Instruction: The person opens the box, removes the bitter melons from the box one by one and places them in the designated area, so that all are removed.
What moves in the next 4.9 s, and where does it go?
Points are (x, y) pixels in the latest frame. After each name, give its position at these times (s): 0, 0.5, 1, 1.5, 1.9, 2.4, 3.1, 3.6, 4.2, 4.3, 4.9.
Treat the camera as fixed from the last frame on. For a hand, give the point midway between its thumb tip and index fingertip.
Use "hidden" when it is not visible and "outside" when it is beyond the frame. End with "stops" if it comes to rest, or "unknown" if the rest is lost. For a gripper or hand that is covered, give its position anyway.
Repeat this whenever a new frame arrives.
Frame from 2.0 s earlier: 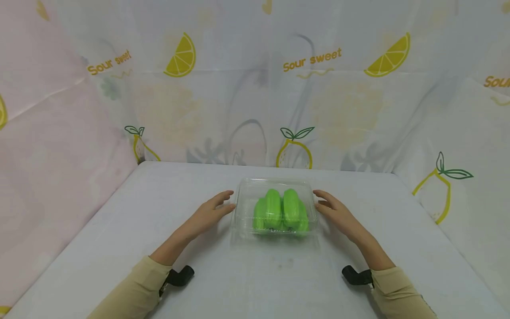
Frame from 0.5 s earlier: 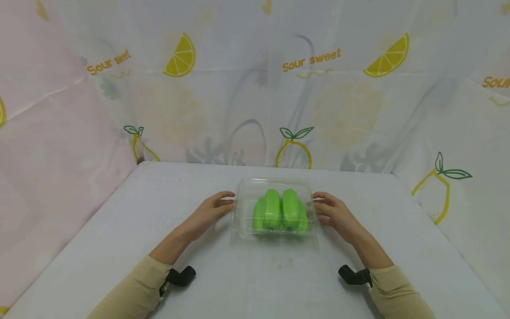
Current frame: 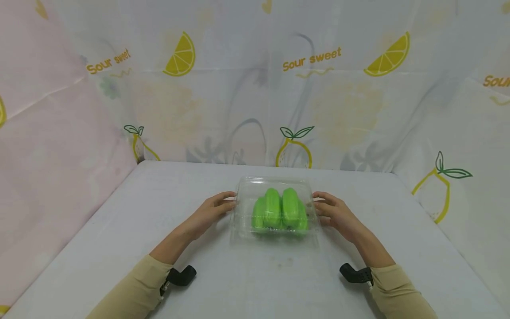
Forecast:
right hand: (309, 200) (310, 204) (310, 205) (310, 209) (307, 211) (307, 209) (307, 211) (307, 212) (307, 215) stops

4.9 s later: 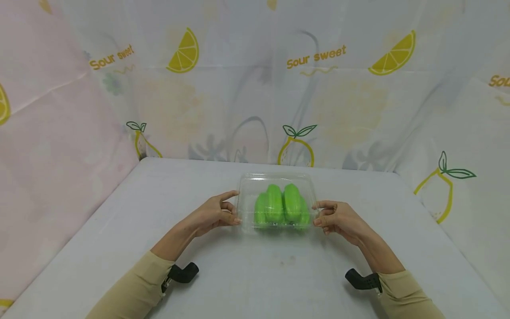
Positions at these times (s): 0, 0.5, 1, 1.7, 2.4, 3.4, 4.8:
left hand: (234, 205) (234, 205) (234, 205) (235, 205) (234, 208) (235, 212) (234, 217)

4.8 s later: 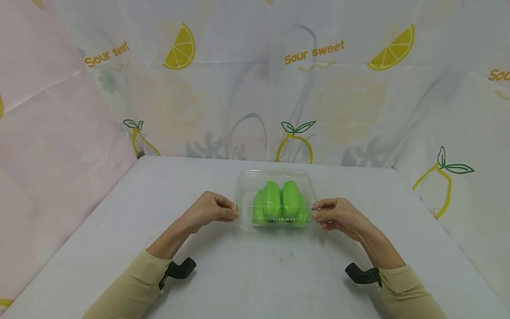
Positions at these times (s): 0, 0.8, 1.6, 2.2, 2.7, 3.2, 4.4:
left hand: (233, 215) (232, 214) (232, 212) (230, 215) (230, 201) stops
right hand: (308, 214) (310, 215) (312, 201) (313, 200) (313, 199) (315, 201) (322, 176)

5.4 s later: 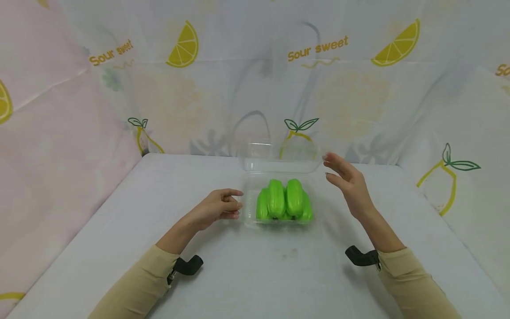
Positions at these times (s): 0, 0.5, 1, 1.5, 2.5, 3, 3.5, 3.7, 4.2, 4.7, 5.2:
clear plastic clamshell box: (280, 189) (280, 187) (279, 186) (280, 185) (280, 187) (281, 189) (281, 191) (282, 192) (282, 195) stops
left hand: (237, 201) (238, 201) (238, 203) (238, 204) (237, 209) (236, 211) (237, 211) (237, 211) (237, 213) stops
right hand: (324, 164) (320, 161) (316, 161) (315, 161) (314, 161) (313, 164) (312, 169) (312, 171) (312, 173) (313, 176) (312, 180)

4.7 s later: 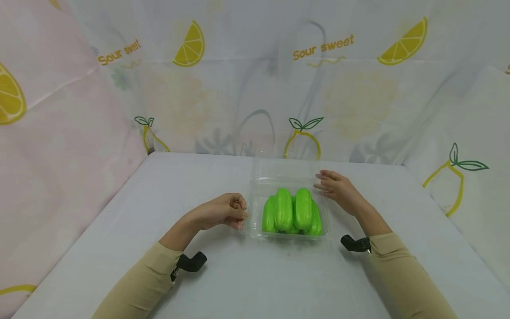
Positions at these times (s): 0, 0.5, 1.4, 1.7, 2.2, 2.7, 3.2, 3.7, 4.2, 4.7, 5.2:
green bitter melon: (303, 209) (303, 209) (303, 209) (303, 209) (303, 209) (303, 209) (303, 209) (303, 209) (306, 209) (309, 208) (311, 201)
left hand: (242, 214) (242, 214) (243, 210) (244, 203) stops
right hand: (318, 176) (317, 180) (316, 180) (317, 180) (319, 181) (322, 173) (307, 185) (296, 201) (294, 209) (301, 208) (308, 200)

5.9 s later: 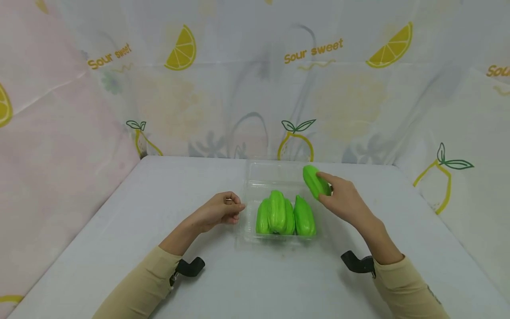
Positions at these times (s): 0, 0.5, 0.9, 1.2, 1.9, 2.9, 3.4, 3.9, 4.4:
right hand: (316, 184) (323, 182) (324, 183) (323, 186) (319, 188) (321, 184) (314, 182) (299, 187) (283, 198)

